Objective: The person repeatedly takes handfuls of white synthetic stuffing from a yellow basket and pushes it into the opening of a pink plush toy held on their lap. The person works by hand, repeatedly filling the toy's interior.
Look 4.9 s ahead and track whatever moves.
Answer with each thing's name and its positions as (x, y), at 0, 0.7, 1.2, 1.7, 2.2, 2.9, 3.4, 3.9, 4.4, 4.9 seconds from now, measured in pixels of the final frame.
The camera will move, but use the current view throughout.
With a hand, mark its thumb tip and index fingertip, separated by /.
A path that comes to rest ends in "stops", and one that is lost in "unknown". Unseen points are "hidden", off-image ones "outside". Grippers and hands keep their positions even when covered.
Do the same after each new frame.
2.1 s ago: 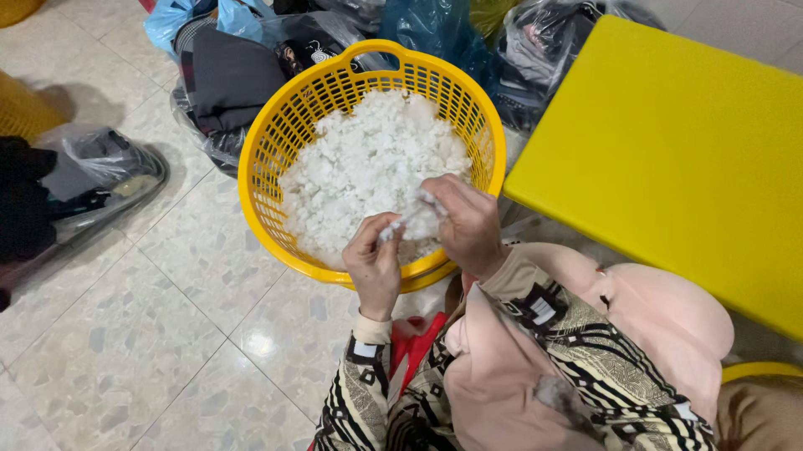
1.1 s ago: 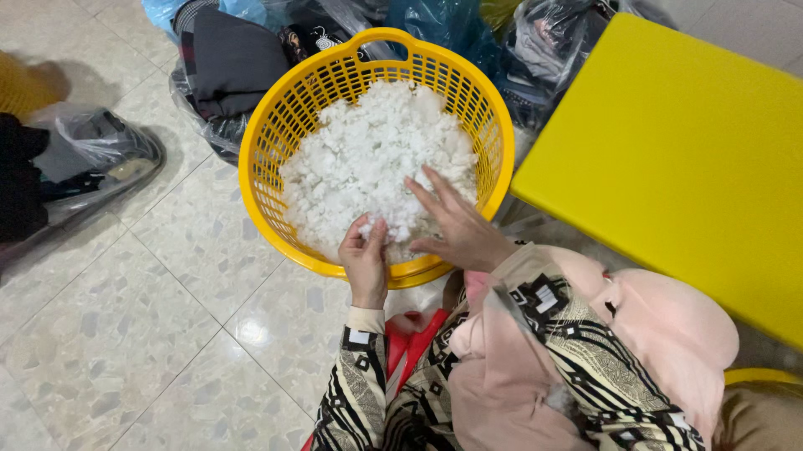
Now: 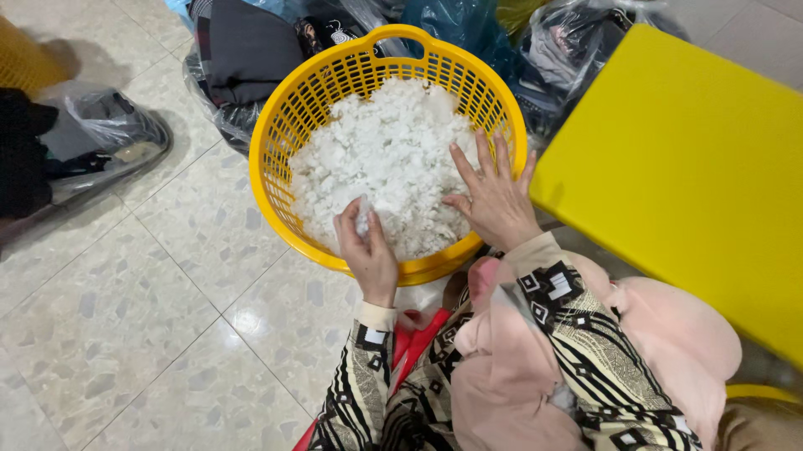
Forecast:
pink plush toy: (577, 353) (589, 378) (594, 363) (595, 365) (600, 368) (594, 361) (616, 387) (616, 387) (577, 354) (577, 360)
clump of white stuffing: hidden hidden hidden (591, 380) (606, 391) (647, 407) (634, 409) (623, 387) (598, 335) (538, 268)
left hand: (371, 219)/(359, 206) (517, 301)/(529, 277) (523, 407)/(565, 312) (531, 418)/(580, 329) (520, 419)/(570, 318) (519, 410)/(564, 311) outside/(701, 427) (633, 390)/(644, 351) (620, 301)/(620, 307) (542, 229)/(557, 237)
right hand: (444, 200)/(453, 147) (594, 295)/(590, 253) (626, 411)/(658, 365) (601, 388)/(596, 378) (641, 430)/(640, 400) (696, 438)/(706, 407) (635, 415)/(630, 367) (623, 447)/(705, 359) (570, 396)/(575, 369) outside/(621, 392)

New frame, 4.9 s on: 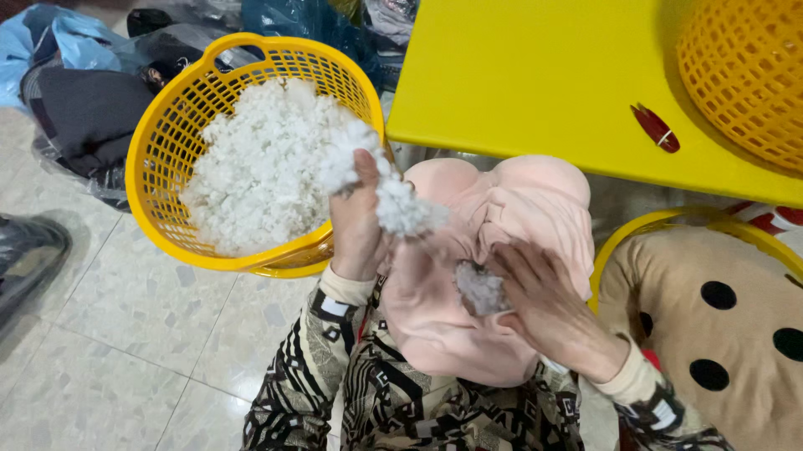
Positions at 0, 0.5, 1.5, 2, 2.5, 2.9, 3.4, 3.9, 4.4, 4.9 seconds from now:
clump of white stuffing: (376, 185) (303, 164) (269, 194) (234, 242) (245, 230) (259, 217) (287, 202) (325, 183) (333, 179) (316, 181)
left hand: (358, 151)/(383, 156) (259, 152)/(293, 141) (284, 198)/(287, 195) (238, 225)/(233, 222) (250, 217)/(238, 207) (258, 208)/(248, 194) (286, 214)/(281, 200) (171, 206)/(183, 200) (282, 212)/(230, 184) (306, 181)/(307, 166)
right hand: (502, 322)/(494, 260) (310, 194)/(314, 121) (278, 170)/(275, 171) (315, 99)/(307, 91) (312, 195)/(273, 125) (280, 238)/(248, 160) (285, 220)/(271, 195) (323, 192)/(323, 183) (325, 190)/(327, 179) (312, 200)/(315, 192)

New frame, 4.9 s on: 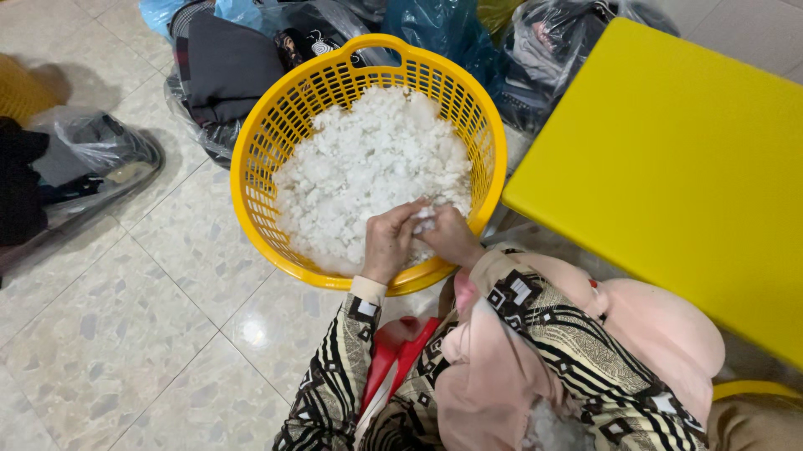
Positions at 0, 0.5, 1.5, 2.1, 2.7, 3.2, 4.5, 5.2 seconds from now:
clump of white stuffing: (425, 215) (427, 218) (396, 217) (398, 232) (371, 225) (386, 223) (377, 225) (402, 227)
left hand: (419, 217)/(426, 202) (292, 163)/(287, 151) (417, 224)/(388, 190) (400, 244)/(398, 224) (404, 232)/(335, 193) (404, 234)/(376, 194) (389, 221)/(381, 210) (371, 216)/(383, 213)
right hand: (412, 230)/(416, 222) (421, 226)/(416, 218) (426, 194)/(416, 171) (450, 164)/(448, 167) (407, 224)/(417, 157) (393, 235)/(379, 204) (418, 218)/(431, 136) (407, 232)/(414, 223)

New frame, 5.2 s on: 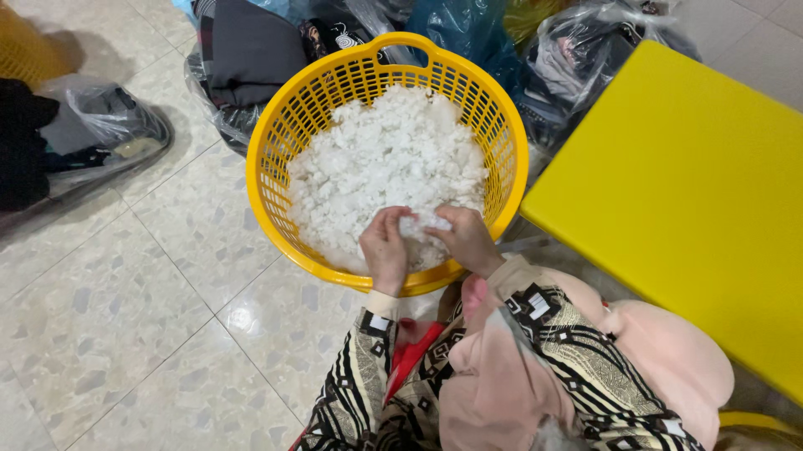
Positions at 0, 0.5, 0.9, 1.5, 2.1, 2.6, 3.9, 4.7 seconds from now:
clump of white stuffing: (422, 225) (457, 206) (456, 203) (443, 213) (451, 207) (456, 200) (400, 218) hidden
left hand: (392, 211)/(404, 210) (329, 150)/(329, 127) (402, 198)/(378, 158) (436, 205)/(439, 197) (379, 167)/(357, 130) (435, 221)/(415, 184) (400, 219)/(403, 209) (442, 251)/(412, 185)
right hand: (426, 230)/(433, 222) (441, 211)/(452, 209) (438, 216)/(450, 191) (432, 220)/(438, 214) (439, 215)/(445, 204) (442, 203)/(446, 191) (520, 147)/(515, 138) (442, 206)/(470, 143)

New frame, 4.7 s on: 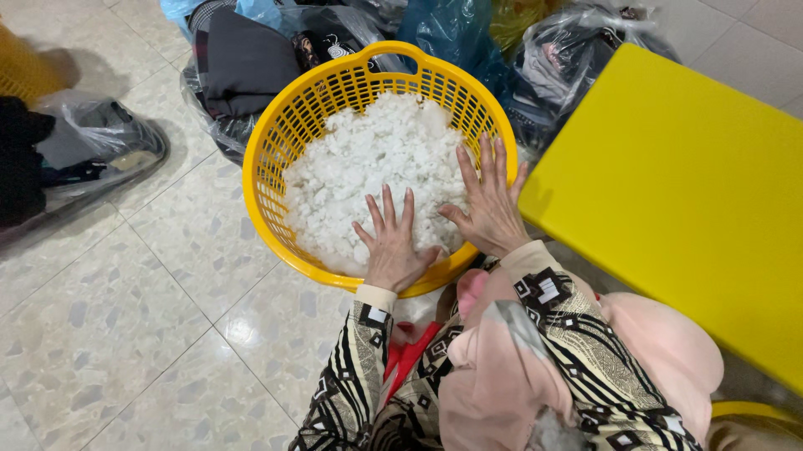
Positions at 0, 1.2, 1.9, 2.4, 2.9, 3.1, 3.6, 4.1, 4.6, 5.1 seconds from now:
pink plush toy: (562, 363) (580, 373) (593, 384) (584, 379) (575, 388) stops
clump of white stuffing: hidden hidden (573, 370) (628, 408) outside outside (544, 286) (506, 215) (479, 213) (446, 217)
left hand: (438, 254)/(407, 189) (537, 354)/(557, 336) (514, 403)/(564, 334) (508, 404)/(555, 323) outside/(693, 381) (675, 427)/(713, 362) (534, 266)/(545, 256) (356, 195)/(365, 175) (423, 232)/(421, 210) (443, 224)/(451, 202)
right hand: (437, 209)/(463, 147) (623, 403)/(612, 374) (567, 413)/(566, 362) (696, 442)/(672, 398) outside (757, 448)/(799, 439) (535, 333)/(564, 275) (504, 217)/(487, 206) (474, 232)/(481, 196) (460, 231)/(475, 173)

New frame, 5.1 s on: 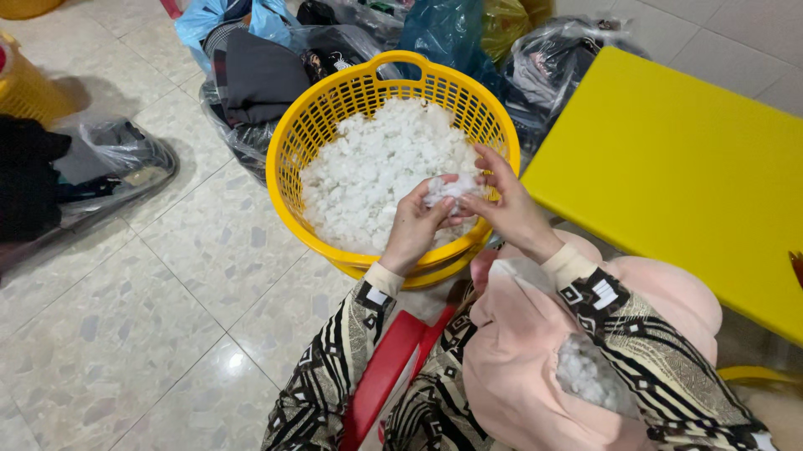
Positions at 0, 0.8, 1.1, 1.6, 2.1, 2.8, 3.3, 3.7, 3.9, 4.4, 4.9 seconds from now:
pink plush toy: (580, 347) (580, 347) (580, 347) (583, 342) (576, 335) (567, 333) (556, 330) (563, 357) stops
clump of white stuffing: hidden hidden hidden hidden hidden (658, 371) outside (504, 198) (445, 197) (404, 208) (363, 227)
left hand: (449, 199)/(455, 179) (431, 228)/(407, 181) (452, 221)/(428, 168) (560, 293)/(564, 265) (559, 270)/(558, 260) (544, 275)/(555, 255) (557, 270)/(559, 246) (444, 194)/(485, 168) (420, 175)/(436, 161) (402, 204)/(399, 191) (359, 215)/(349, 204)
right hand: (466, 202)/(476, 149) (460, 233)/(453, 166) (466, 224)/(456, 158) (611, 273)/(604, 257) (553, 331)/(572, 298) (721, 404)/(704, 368) outside (533, 201)/(520, 175) (450, 210)/(434, 171) (418, 215)/(411, 190) (465, 165)/(459, 154)

